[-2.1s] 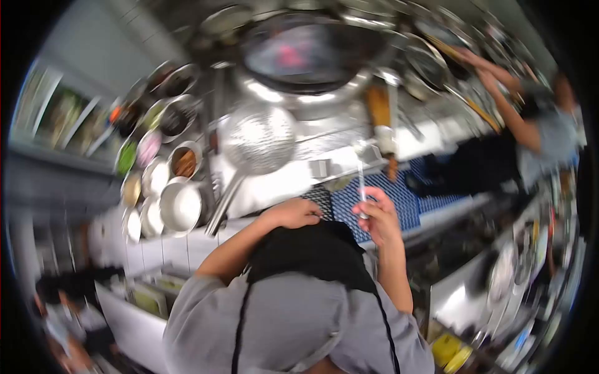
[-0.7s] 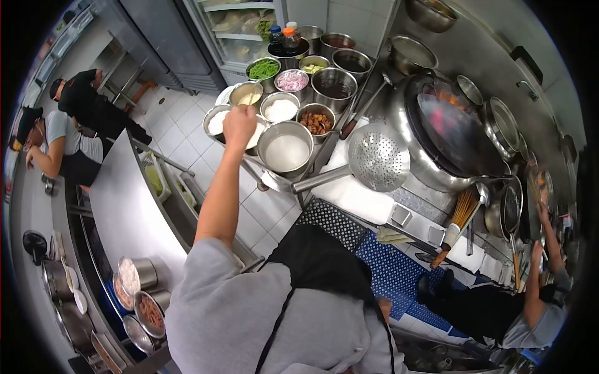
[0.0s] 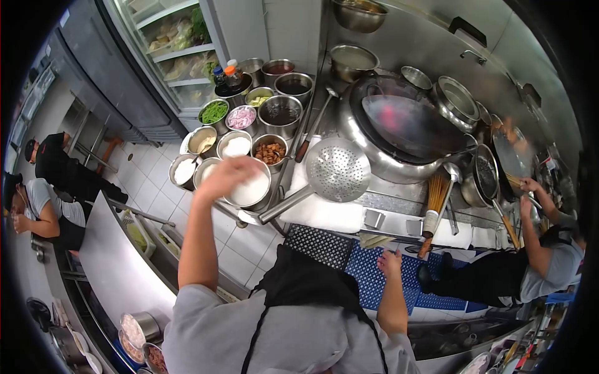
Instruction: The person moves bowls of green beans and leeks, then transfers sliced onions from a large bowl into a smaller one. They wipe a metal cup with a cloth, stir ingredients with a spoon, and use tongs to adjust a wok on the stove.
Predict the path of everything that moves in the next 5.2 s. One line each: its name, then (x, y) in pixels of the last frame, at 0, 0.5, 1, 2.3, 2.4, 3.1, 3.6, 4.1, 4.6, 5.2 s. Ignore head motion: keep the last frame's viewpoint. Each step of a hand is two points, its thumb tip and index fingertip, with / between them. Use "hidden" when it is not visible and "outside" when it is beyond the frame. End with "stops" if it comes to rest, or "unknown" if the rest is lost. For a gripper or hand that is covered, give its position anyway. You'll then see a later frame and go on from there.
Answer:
pale yellow cloth: (374, 241) (378, 256) (374, 239) stops
left hand: (258, 171)/(262, 167) (322, 281)/(322, 280) (322, 278)/(322, 273) (313, 293)/(310, 293) (318, 287)/(314, 287) (277, 275)/(275, 275) (306, 254)/(308, 254) (337, 265)/(336, 265) (343, 268)/(342, 267) (325, 272)/(319, 268)
right hand: (387, 249)/(394, 250) (390, 261)/(389, 263) (383, 319)/(383, 321) (408, 286)/(406, 287) (407, 290)/(406, 292) (377, 316)/(374, 315) (410, 325)/(410, 326) (420, 346)/(420, 349) (414, 344)/(415, 346) (340, 344)/(337, 348)

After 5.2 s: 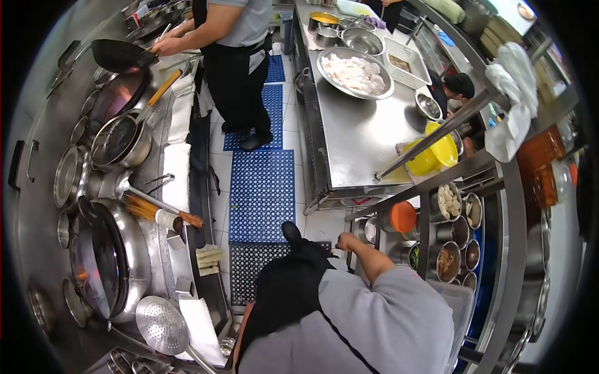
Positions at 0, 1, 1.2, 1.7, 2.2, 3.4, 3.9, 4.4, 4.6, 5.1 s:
left hand: (259, 297)/(257, 301) (294, 243)/(324, 240) (258, 247)/(309, 229) (167, 291)/(166, 235) (269, 264)/(256, 253) (283, 271)/(280, 270) (269, 287)/(267, 289) (282, 273)/(279, 275) (282, 289)/(284, 294) (273, 295)/(275, 296)
right hand: (332, 245)/(338, 244) (210, 310)/(213, 327) (213, 316)/(209, 313) (243, 273)/(227, 260) (263, 238)/(260, 247) (298, 178)/(297, 170) (306, 174)/(306, 166) stops

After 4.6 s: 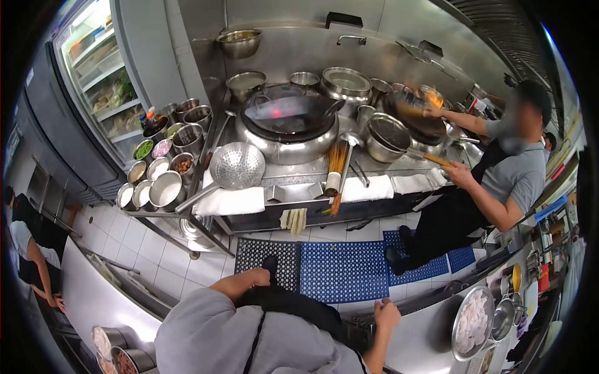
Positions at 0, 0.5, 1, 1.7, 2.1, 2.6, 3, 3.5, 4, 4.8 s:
long steel ladle with wooden grip: (344, 171) (344, 171) (344, 171) (352, 162) (368, 168) (336, 141) (344, 144) (360, 144) (283, 97) (340, 140)
left hand: (266, 285)/(261, 286) (261, 275)/(259, 277) (263, 251)/(260, 252) (251, 279)/(250, 280) (253, 266)/(252, 267) (239, 283)/(236, 286) (250, 276)/(249, 278) (253, 268)/(252, 269) (258, 270)/(257, 271) (314, 202)/(312, 204)
right hand: (377, 303)/(385, 302) (377, 304)/(384, 305) (341, 214)/(344, 213) (348, 194)/(350, 198) (357, 210)/(357, 207) (337, 161)/(341, 168) (358, 169)/(363, 174) (367, 171)/(370, 174) (296, 112)/(292, 94) (360, 184)/(362, 176)

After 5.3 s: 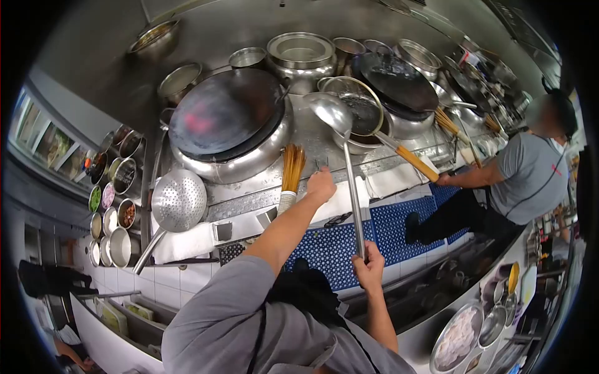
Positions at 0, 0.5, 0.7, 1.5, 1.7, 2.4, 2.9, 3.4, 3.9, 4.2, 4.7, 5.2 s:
long steel ladle with wooden grip: (352, 182) (329, 159) (308, 162) (315, 155) (313, 126) (312, 144) (316, 147) (316, 172) (309, 181) stops
metal tongs: (322, 165) (213, 192) (178, 174) (173, 148) (171, 149) (159, 138) (158, 147) (147, 189) (172, 224) (176, 222) (184, 221) (185, 223)
left hand: (334, 184)/(323, 173) (209, 210)/(200, 195) (174, 192)/(162, 179) (168, 152)/(169, 149) (167, 152)/(168, 149) (157, 150)/(155, 141) (149, 156)/(144, 143) (152, 207)/(151, 207) (180, 236)/(181, 237) (184, 235)/(176, 232) (189, 238)/(177, 223) (188, 238)/(178, 220)
right hand: (356, 256)/(358, 246) (330, 226)/(331, 218) (315, 228)/(317, 221) (317, 207)/(321, 206) (309, 159)/(315, 162) (307, 180)/(310, 186) (312, 179)/(316, 186) (310, 207)/(313, 207) (308, 215)/(318, 206) (337, 242)/(342, 237) (360, 317)/(368, 315) (353, 335)/(358, 335)

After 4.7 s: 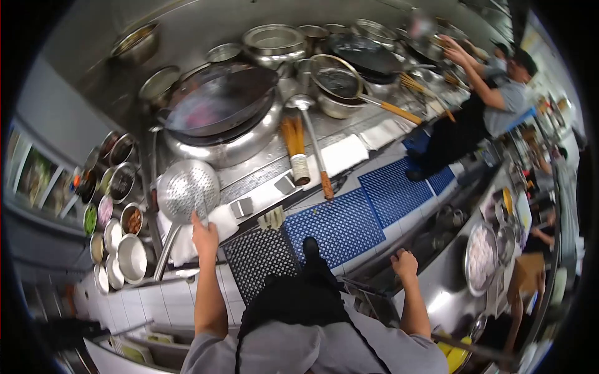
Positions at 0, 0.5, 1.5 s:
right hand: (392, 258)/(398, 254) (393, 275)/(397, 274) (394, 273)/(397, 275)

